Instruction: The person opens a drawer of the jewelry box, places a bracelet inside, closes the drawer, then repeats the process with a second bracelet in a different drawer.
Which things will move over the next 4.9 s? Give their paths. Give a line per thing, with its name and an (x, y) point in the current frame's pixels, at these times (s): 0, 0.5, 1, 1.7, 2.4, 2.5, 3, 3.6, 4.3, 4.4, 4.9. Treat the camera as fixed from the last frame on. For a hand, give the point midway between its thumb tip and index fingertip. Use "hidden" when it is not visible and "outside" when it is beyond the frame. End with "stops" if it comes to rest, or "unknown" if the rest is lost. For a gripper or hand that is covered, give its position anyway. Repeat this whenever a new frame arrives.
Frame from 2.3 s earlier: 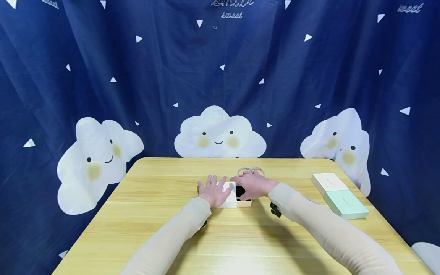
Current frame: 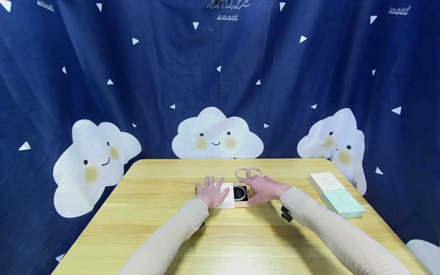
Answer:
right hand: (241, 192) (241, 192) (240, 191) (239, 192) (238, 192) (237, 192) (236, 191) (234, 192) stops

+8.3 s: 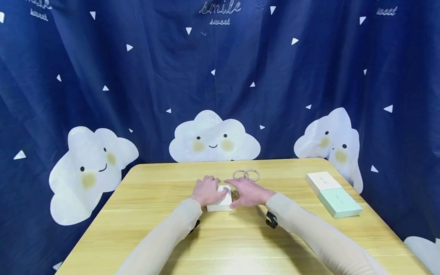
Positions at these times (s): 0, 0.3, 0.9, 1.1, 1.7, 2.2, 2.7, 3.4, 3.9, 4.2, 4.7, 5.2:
white drawer-style jewelry box: (221, 199) (220, 198) (221, 198) (221, 198) (219, 197) (210, 195) (197, 193) (184, 193) (178, 194) (176, 195) stops
left hand: (222, 187) (221, 189) (218, 198) (218, 198) (216, 197) (206, 194) (195, 193) (182, 192) (176, 193) (174, 194) (171, 197) (177, 190)
right hand: (225, 194) (224, 194) (223, 195) (222, 195) (220, 194) (211, 191) (198, 191) (185, 191) (179, 192) stops

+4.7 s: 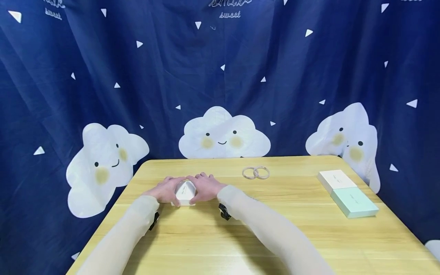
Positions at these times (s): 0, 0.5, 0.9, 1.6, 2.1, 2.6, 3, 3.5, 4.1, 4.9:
left hand: (181, 193) (187, 186) (187, 177) (193, 178) stops
right hand: (185, 192) (187, 191) (195, 190) (206, 191) (215, 192) (225, 192) (238, 193) (256, 192) (283, 191) (315, 191)

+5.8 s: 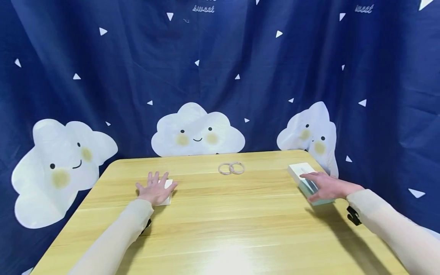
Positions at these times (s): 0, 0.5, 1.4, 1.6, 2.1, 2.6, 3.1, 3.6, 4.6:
mint green jewelry box: (316, 193) (316, 193) (315, 193) (316, 193) (315, 193) (317, 194) (317, 199) (317, 200) (304, 193)
right hand: (303, 189) (307, 193) (310, 193) (309, 193) (309, 192) (309, 194) (309, 198) (310, 200) (302, 196)

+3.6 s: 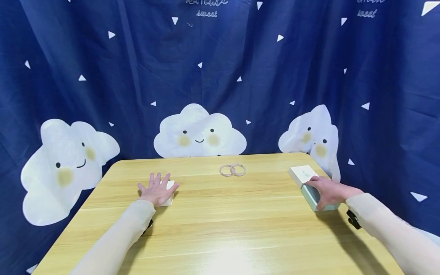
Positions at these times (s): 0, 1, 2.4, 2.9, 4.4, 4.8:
mint green jewelry box: (318, 197) (312, 195) (275, 184) (262, 180) (225, 179) (218, 180)
right hand: (310, 200) (302, 196) (265, 185) (253, 181) (215, 180) (208, 181)

